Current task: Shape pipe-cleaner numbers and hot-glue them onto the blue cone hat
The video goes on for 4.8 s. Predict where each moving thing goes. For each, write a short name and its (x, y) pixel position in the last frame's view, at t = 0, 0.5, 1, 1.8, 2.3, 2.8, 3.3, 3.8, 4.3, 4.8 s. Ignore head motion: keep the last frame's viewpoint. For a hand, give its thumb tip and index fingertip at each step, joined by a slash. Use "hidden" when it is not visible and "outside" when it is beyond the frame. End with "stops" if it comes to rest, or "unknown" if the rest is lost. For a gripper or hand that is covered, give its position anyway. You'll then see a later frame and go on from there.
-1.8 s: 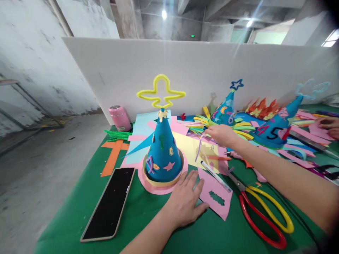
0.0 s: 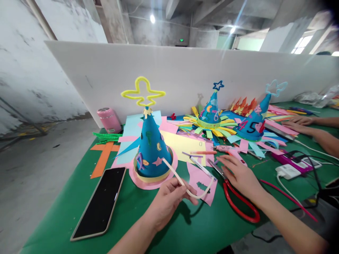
cream pipe cleaner: (188, 191) (181, 188) (182, 188) (194, 169) (195, 176) (182, 176) (191, 194) (169, 206) (158, 201) (178, 200)
left hand: (188, 186)/(192, 192) (184, 185)/(189, 191) (184, 186)/(190, 188) (166, 184)/(171, 185) (180, 191)/(183, 195) (175, 183)/(176, 194) (166, 183)/(166, 199) (177, 181)/(176, 190) (175, 178)/(168, 186) (183, 186)/(181, 196)
right hand: (225, 168)/(216, 160) (226, 159)/(220, 157) (225, 206)/(214, 194) (214, 152)/(213, 161) (204, 158)/(204, 167) (221, 150)/(227, 141) (175, 189)/(183, 202) (172, 176)/(177, 182) (185, 176)/(183, 178) (178, 168)/(183, 175)

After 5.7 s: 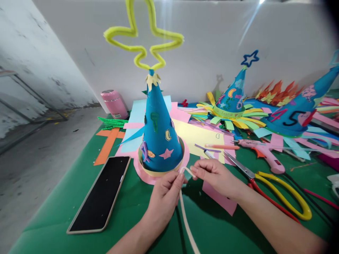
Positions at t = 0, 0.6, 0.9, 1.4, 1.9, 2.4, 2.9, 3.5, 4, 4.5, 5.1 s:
cream pipe cleaner: (184, 212) (181, 207) (181, 208) (187, 213) (191, 211) stops
left hand: (185, 174)/(186, 185) (181, 173)/(183, 184) (184, 174)/(185, 186) (191, 181)/(192, 191) (192, 180)/(191, 195) (191, 179)/(191, 190) (192, 180)/(191, 192) (187, 176)/(187, 190) (187, 176)/(186, 186) stops
right hand: (191, 168)/(198, 181) (204, 150)/(206, 164) (199, 157)/(194, 150) (190, 173)/(194, 180) (189, 170)/(191, 177) (190, 170)/(193, 180) (190, 167)/(193, 178) (190, 167)/(194, 177) (190, 168)/(192, 175) stops

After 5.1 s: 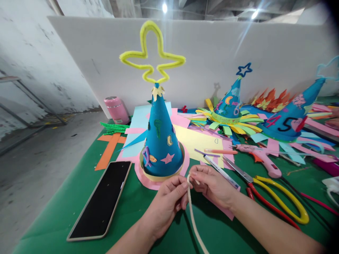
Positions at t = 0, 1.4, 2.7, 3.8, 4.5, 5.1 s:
cream pipe cleaner: (191, 213) (191, 215) (185, 215) (184, 217) (181, 215) (181, 210)
right hand: (190, 173)/(193, 180) (192, 168)/(192, 182) (188, 183)/(185, 185) (189, 181)/(184, 186) (187, 178)/(188, 186) (187, 180)/(184, 181)

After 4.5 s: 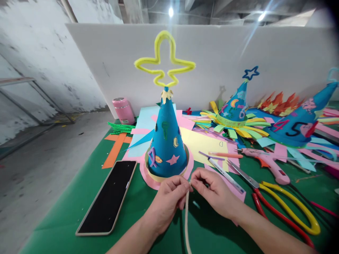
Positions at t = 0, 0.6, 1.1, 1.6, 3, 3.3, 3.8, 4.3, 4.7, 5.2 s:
cream pipe cleaner: (186, 215) (187, 210) (187, 211) (193, 214) (196, 212) (195, 215) (199, 210) (195, 212) (187, 209) (172, 216)
left hand: (190, 181)/(190, 192) (189, 180)/(189, 190) (187, 179)/(186, 188) (187, 178)/(186, 184) (188, 178)/(186, 186) (189, 179)/(189, 185) (198, 186)/(194, 194) (196, 185)/(192, 195) (195, 190)/(191, 198) (186, 212)/(188, 211)
right hand: (192, 180)/(194, 187) (192, 181)/(190, 182) (193, 184)/(189, 185) (187, 191)/(188, 195) (187, 191)/(189, 199) (187, 189)/(188, 195) (192, 180)/(197, 184) (192, 179)/(195, 183) (192, 181)/(201, 189) (192, 204)/(203, 208)

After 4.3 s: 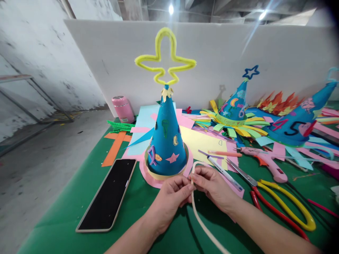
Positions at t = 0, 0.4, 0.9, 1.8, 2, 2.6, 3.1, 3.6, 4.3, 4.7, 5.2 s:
cream pipe cleaner: (194, 210) (187, 206) (171, 214) (174, 207) (176, 206) (179, 212) (179, 205) (184, 204) (203, 200) (220, 201) (220, 200)
left hand: (195, 184)/(191, 193) (195, 188)/(190, 196) (186, 209)/(187, 209) (191, 187)/(186, 194) (192, 187)/(187, 194) (193, 184)/(188, 194) (190, 178)/(186, 188) (188, 176)/(191, 178) (187, 175)/(183, 184) (193, 190)/(185, 200) (192, 182)/(185, 197)
right hand: (191, 177)/(194, 181) (191, 179)/(200, 187) (192, 202)/(202, 205) (190, 181)/(194, 188) (190, 179)/(195, 188) (192, 177)/(197, 184) (191, 176)/(189, 181) (189, 180)/(189, 187) (189, 188)/(194, 192) (200, 196)/(203, 195) (198, 192)/(201, 189)

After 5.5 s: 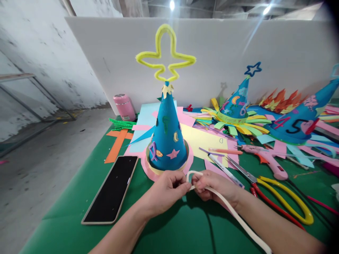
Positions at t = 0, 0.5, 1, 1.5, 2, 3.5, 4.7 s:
cream pipe cleaner: (220, 196) (217, 196) (222, 198) (225, 197) (209, 172) (205, 166) (206, 201)
left hand: (193, 184)/(183, 196) (193, 179)/(182, 192) (195, 185)/(187, 196) (196, 186)/(189, 197) (187, 172)/(183, 183) (191, 178)/(187, 187) (188, 182)/(185, 190)
right hand: (199, 189)/(200, 188) (197, 188)/(199, 188) (195, 168)/(193, 174) (195, 169)/(193, 175) (195, 167)/(190, 165) (196, 167)/(195, 168) (192, 186)/(199, 193)

